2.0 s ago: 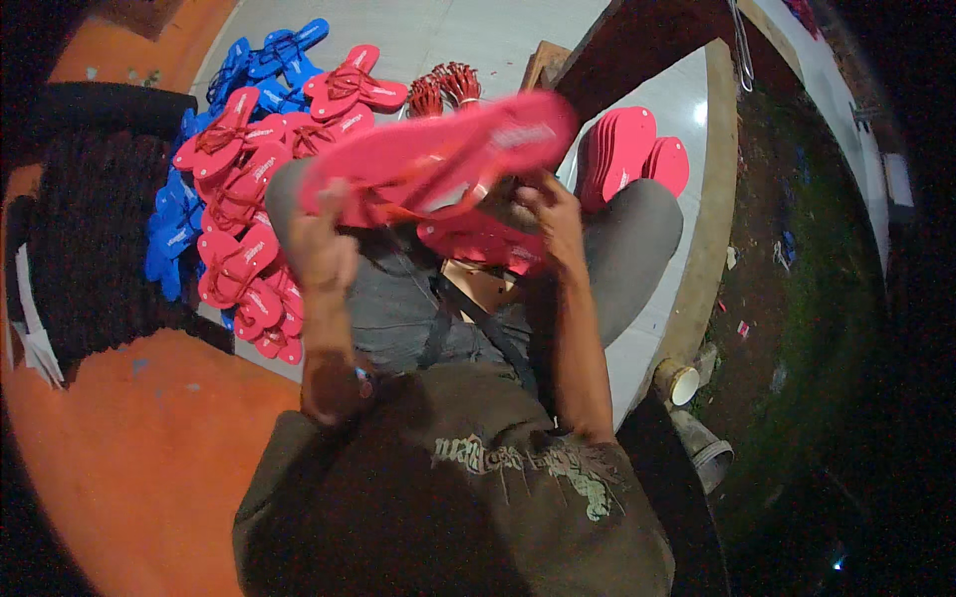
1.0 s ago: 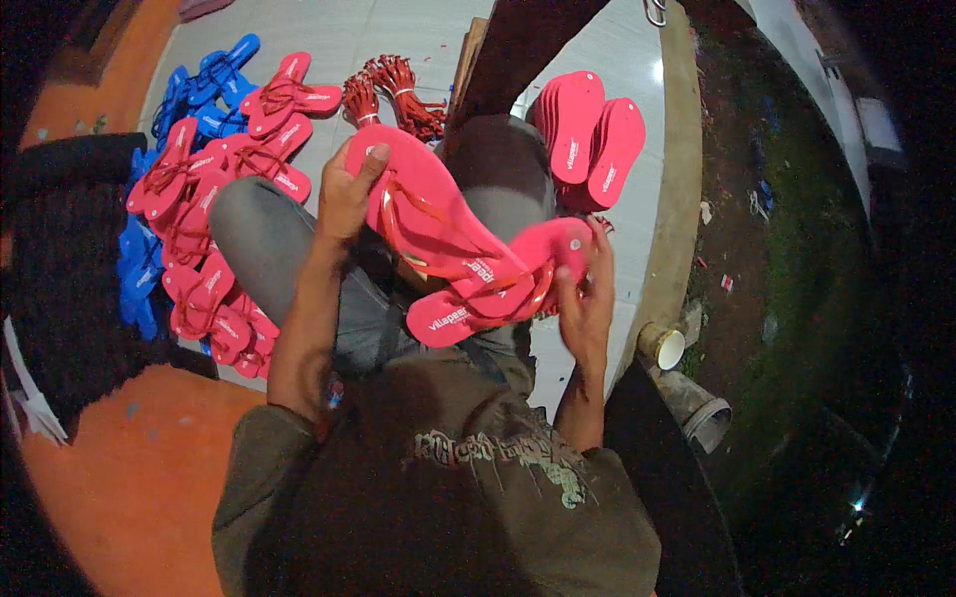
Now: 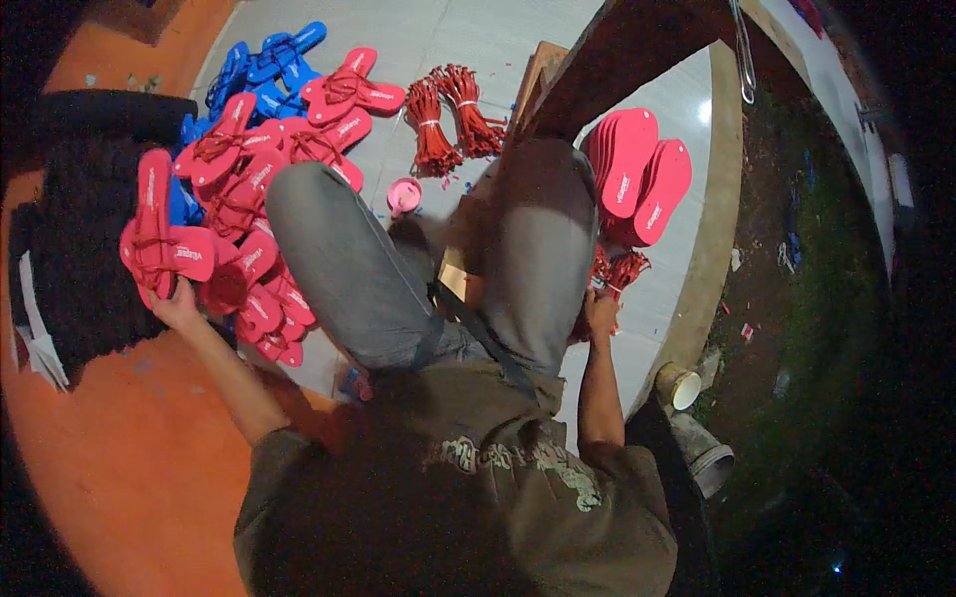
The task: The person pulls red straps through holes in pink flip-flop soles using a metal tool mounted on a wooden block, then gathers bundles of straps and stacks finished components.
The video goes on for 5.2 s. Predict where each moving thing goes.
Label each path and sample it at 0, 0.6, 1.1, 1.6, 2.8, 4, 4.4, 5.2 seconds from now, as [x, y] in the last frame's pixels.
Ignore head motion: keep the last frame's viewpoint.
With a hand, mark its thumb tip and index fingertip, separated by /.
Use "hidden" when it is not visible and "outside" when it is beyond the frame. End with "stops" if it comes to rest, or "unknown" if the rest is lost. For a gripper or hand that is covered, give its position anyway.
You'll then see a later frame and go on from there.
pink flip-flop with red strap: [152, 221] [180, 251] stops
pink flip-flop with red strap: [176, 251] [236, 286] stops
bundle of red straps: [429, 127] [429, 127] [427, 129] [449, 138] [469, 154] [446, 172] [457, 163] [426, 150]
white tie string: [427, 122] [427, 122] [425, 132] [452, 140] [482, 171] [451, 184] [466, 170] hidden
left hand: [151, 281]/[147, 265] [175, 261]/[178, 261] [440, 136]/[420, 132] [441, 146]/[464, 130] [483, 134]/[488, 122] [446, 125]/[471, 132] [437, 107]/[468, 115] [410, 112]/[421, 123]
right hand: [587, 288]/[595, 286] [617, 268]/[626, 264] [549, 210]/[554, 210] [457, 168]/[472, 128] [509, 157]/[509, 151] [480, 182]/[472, 171] [502, 160]/[499, 156] [671, 370]/[665, 375]

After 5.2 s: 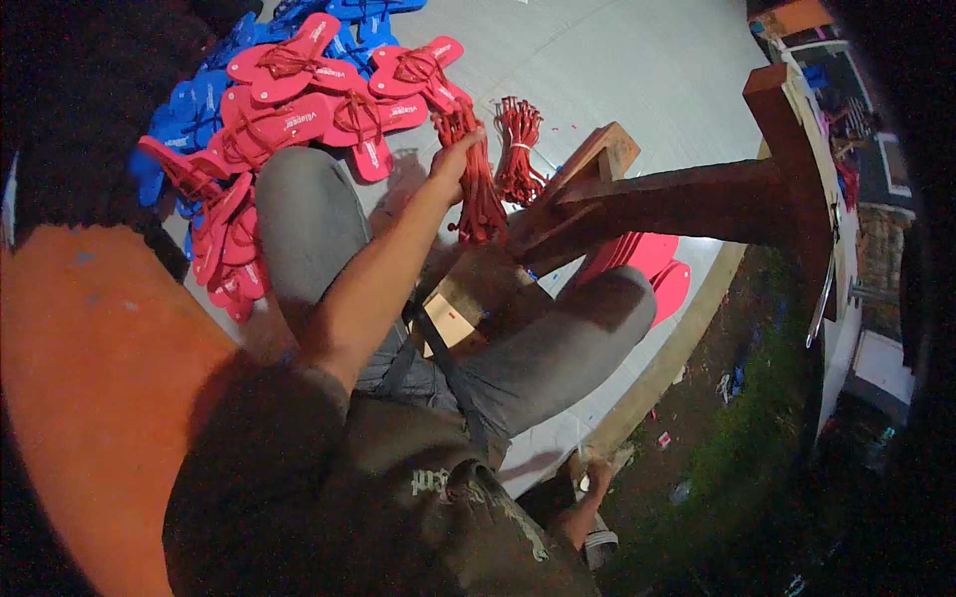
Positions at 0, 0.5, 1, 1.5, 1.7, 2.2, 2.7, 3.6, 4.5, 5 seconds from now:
bundle of red straps: [472, 176] [500, 150] stops
small pink cup: [424, 205] [424, 205] [464, 201] [497, 266] [493, 266] [508, 273] stops
pink flip-flop sole: [671, 290] [671, 290] [671, 290] [671, 290] [671, 290] [686, 298] [704, 368] [899, 334] [837, 351] [829, 254]
left hand: [477, 132]/[479, 147] [455, 155]/[420, 148] [459, 223]/[451, 190] [478, 271]/[493, 244] [473, 275]/[487, 238] [487, 248]/[476, 231] [650, 353]/[650, 319] [811, 327]/[814, 272] [754, 369]/[787, 322] [797, 226]/[817, 164]
right hand: [595, 457]/[587, 459] [581, 449]/[591, 443] [608, 402]/[612, 391] [606, 389]/[613, 381] [650, 366]/[642, 354] [654, 297]/[681, 311] [663, 357]/[672, 334] [831, 344]/[844, 331] [768, 363]/[791, 341] [809, 271]/[826, 279]

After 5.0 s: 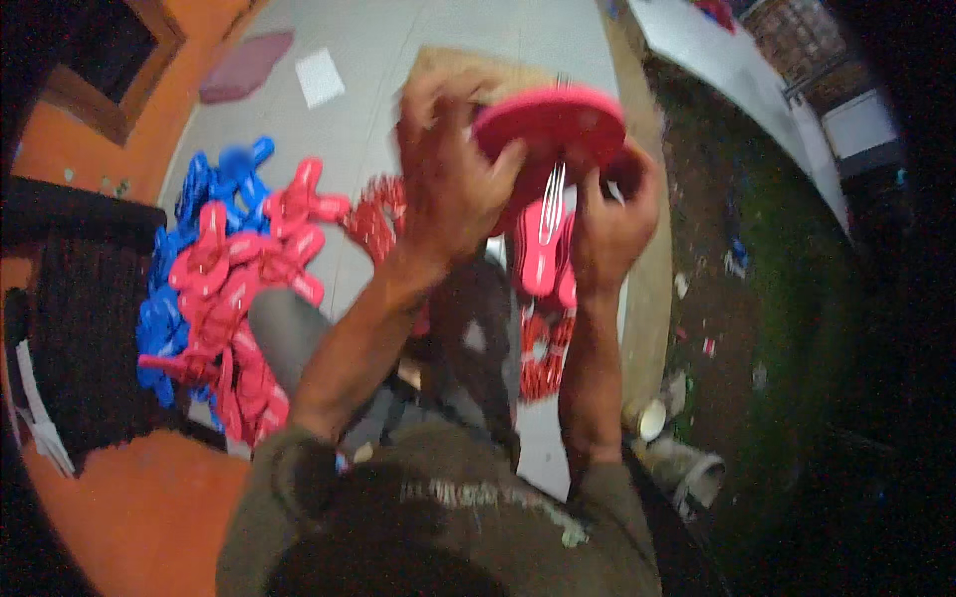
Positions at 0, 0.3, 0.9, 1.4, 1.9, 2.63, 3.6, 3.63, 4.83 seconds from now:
pink flip-flop sole: [545, 142] [523, 154] [528, 89] stops
pink flip-flop sole: [568, 261] [568, 261] [601, 246] [524, 310] [541, 303] [539, 164] stops
left hand: [521, 145]/[484, 93] [497, 157]/[439, 134] [513, 246]/[491, 224] [518, 318]/[513, 283] [520, 287]/[532, 270] [493, 140]/[428, 123] [412, 313]/[405, 304] [411, 313]/[404, 305] [419, 303]/[405, 293]
right hand: [582, 155]/[613, 142] [591, 176]/[607, 183] [574, 283]/[611, 278] [527, 321]/[551, 273] [588, 291]/[596, 282] [624, 168]/[622, 189] [426, 300]/[429, 292] [421, 305]/[423, 300] [549, 265]/[579, 207]

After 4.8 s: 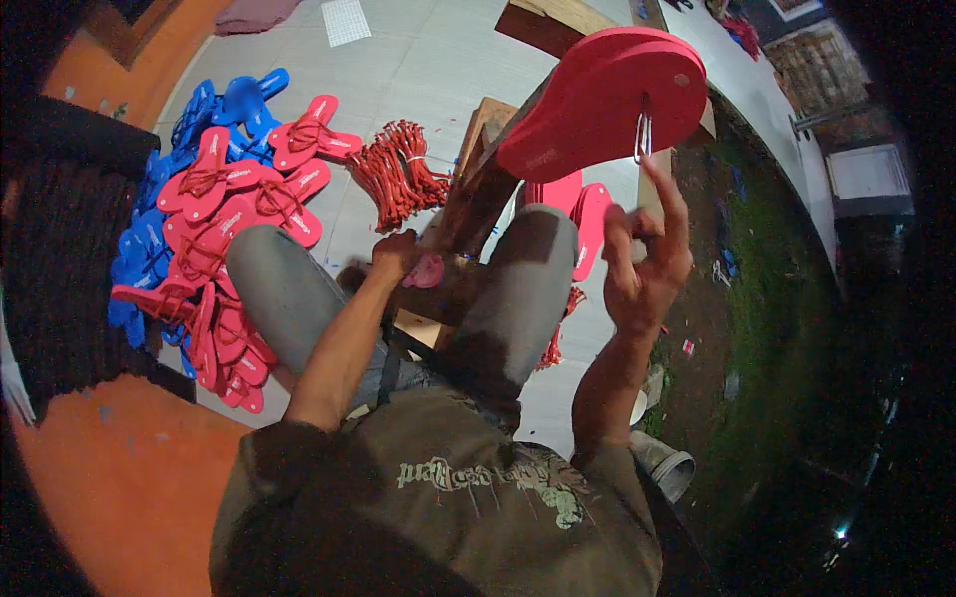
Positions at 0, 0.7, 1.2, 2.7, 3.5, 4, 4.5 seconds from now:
red flip-flop strap: hidden hidden hidden hidden hidden [390, 145] [488, 339]
left hand: [422, 251]/[408, 240] [430, 247]/[423, 239] [433, 241]/[427, 235] [260, 107]/[264, 109] [270, 121]/[266, 116] [387, 183]/[383, 148] [427, 203]/[429, 198]
right hand: [608, 206]/[647, 154] [614, 189]/[659, 143] [667, 202]/[640, 146] [380, 183]/[395, 171] [373, 182]/[381, 169] [392, 148]/[388, 149] [497, 304]/[486, 315]

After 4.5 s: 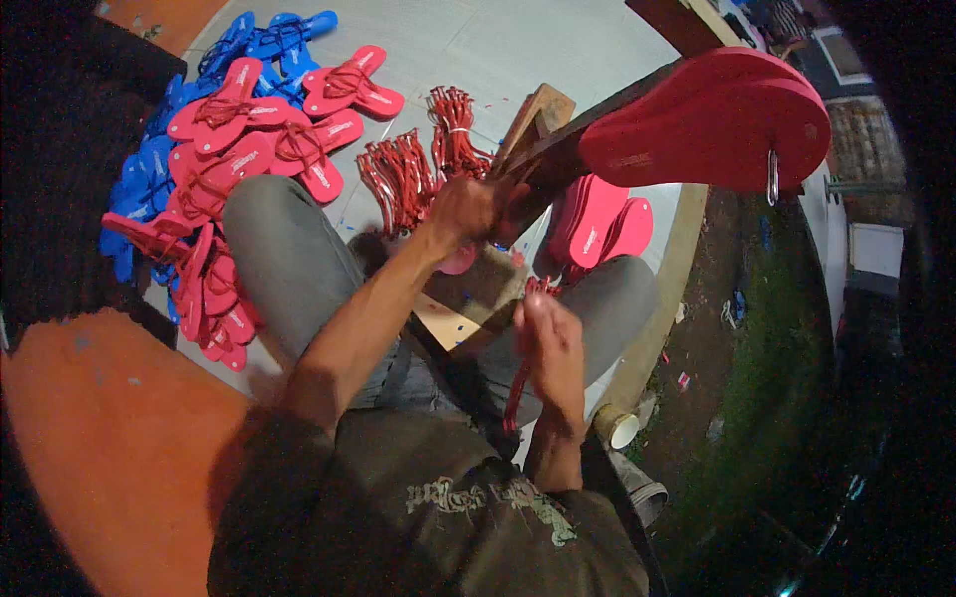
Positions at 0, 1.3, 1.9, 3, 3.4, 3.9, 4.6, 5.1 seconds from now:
red flip-flop strap: [526, 351] [583, 282] [555, 322] [550, 343] [534, 319] [532, 263] [721, 229] [720, 233]
red flip-flop strap: hidden hidden [517, 315] [470, 289] [454, 279] hidden hidden hidden
left hand: [479, 181]/[481, 176] [565, 306]/[552, 307] [548, 285]/[543, 301] [455, 306]/[450, 300] [455, 288]/[439, 288] [499, 309]/[488, 297] [470, 284]/[455, 262] [460, 278]/[447, 261]
right hand: [547, 314]/[528, 322] [601, 301]/[597, 300] [587, 282]/[571, 279] [565, 321]/[564, 319] [555, 295]/[559, 287] [556, 245]/[551, 235] [741, 222]/[725, 210] [738, 222]/[747, 209]

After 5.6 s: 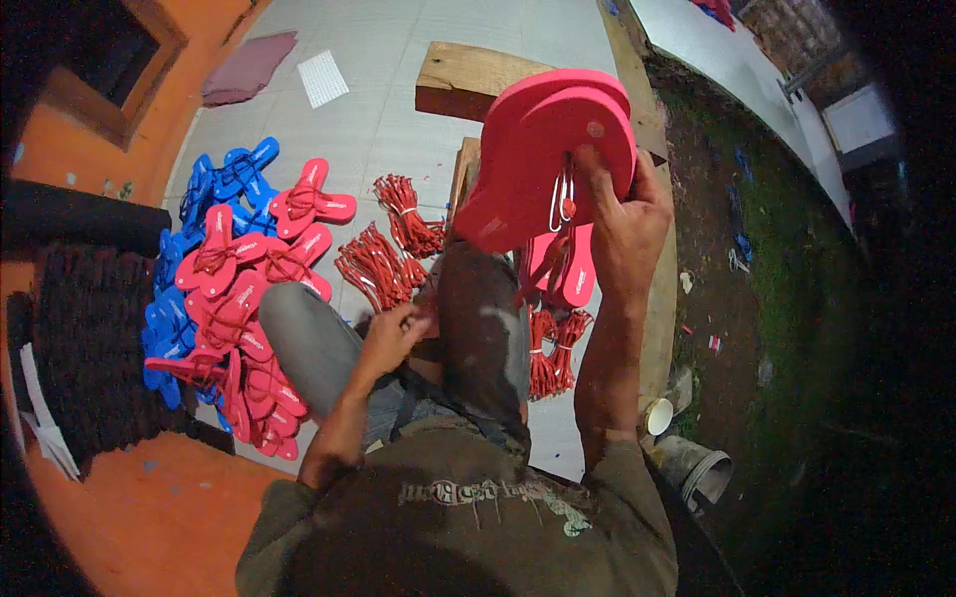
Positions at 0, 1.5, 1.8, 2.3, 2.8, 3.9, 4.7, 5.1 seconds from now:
pink flip-flop sole: [550, 169] [496, 253] [544, 315] [551, 291] [547, 136] [542, 147] [577, 140] [573, 130]
red flip-flop strap: [560, 246] hidden hidden hidden hidden [414, 161] [516, 142] [516, 136]
left hand: [425, 317]/[417, 311] [494, 295]/[470, 233] [519, 309]/[524, 267] [531, 269]/[539, 233] [473, 231]/[460, 223] [454, 131]/[452, 119] [563, 134]/[550, 110] [580, 139]/[556, 101]
right hand: [588, 156]/[597, 144] [521, 304]/[532, 270] [541, 302]/[558, 262] [584, 262]/[597, 247] [486, 253]/[487, 239] [619, 260]/[610, 243] [591, 264]/[573, 253] [584, 261]/[562, 246]

